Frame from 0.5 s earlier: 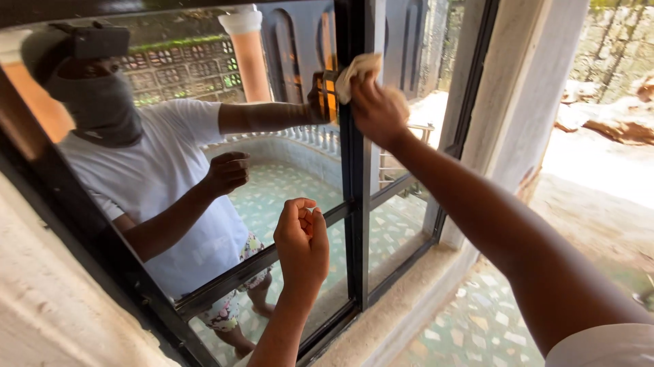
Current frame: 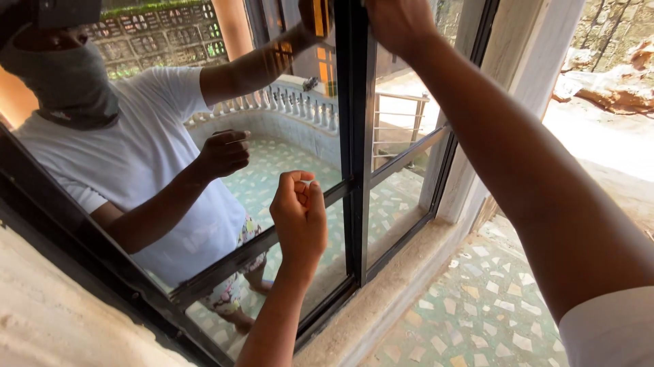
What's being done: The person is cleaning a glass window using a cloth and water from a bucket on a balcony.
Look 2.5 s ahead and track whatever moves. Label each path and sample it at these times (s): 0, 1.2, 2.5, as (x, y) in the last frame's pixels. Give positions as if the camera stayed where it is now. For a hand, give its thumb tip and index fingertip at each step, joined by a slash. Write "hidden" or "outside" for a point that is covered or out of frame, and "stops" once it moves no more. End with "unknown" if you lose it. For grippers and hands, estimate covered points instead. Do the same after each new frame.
crumpled beige cloth: hidden outside (351, 235)
left hand: (314, 182)/(312, 178) (334, 122)/(332, 118) (334, 259)/(334, 258)
right hand: (362, 6)/(365, 9) (346, 32)/(340, 9) (353, 248)/(352, 245)

